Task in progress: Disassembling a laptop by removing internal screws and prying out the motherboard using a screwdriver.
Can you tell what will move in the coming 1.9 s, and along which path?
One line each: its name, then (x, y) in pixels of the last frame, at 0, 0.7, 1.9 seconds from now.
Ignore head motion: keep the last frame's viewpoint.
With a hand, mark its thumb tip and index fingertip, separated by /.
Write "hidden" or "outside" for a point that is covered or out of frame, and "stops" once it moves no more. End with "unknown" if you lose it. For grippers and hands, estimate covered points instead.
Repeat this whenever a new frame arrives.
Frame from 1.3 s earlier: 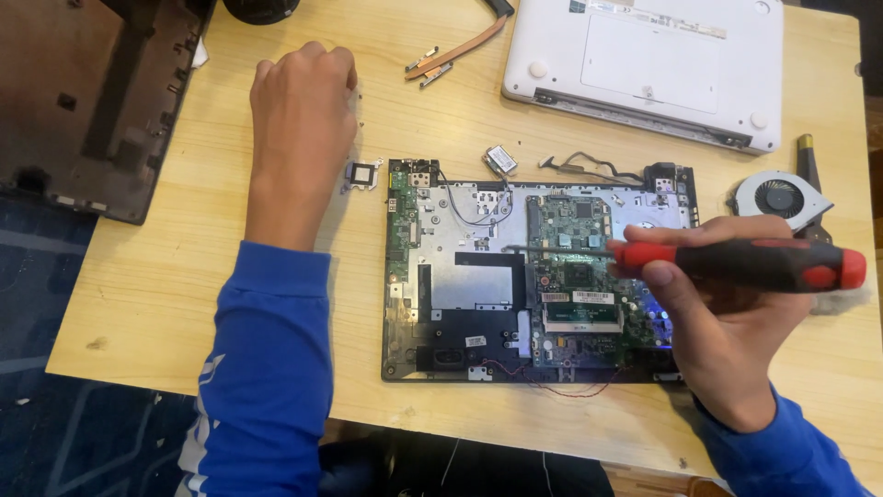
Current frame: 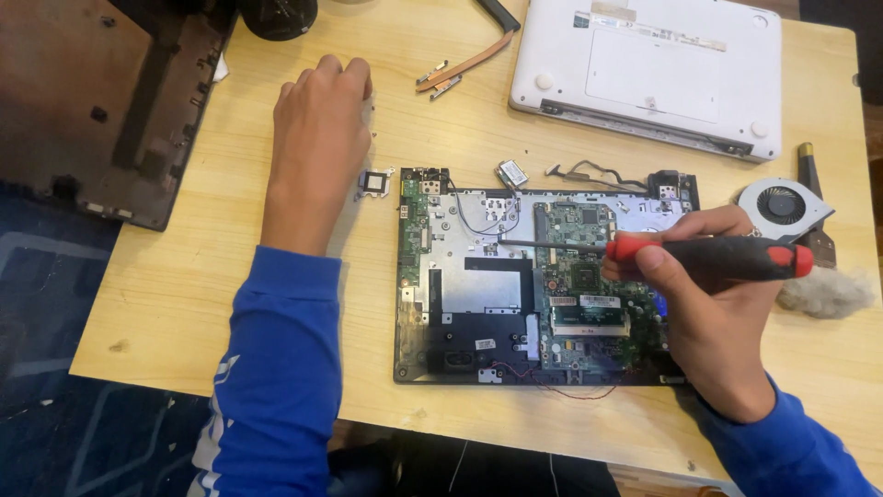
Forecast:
red and black screwdriver: (665, 253) (682, 245) (768, 213)
left hand: (337, 114)/(358, 100) (360, 105)/(361, 99) (574, 208)/(559, 211)
right hand: (645, 250)/(670, 241) (671, 241)/(692, 226) (771, 198)/(785, 194)

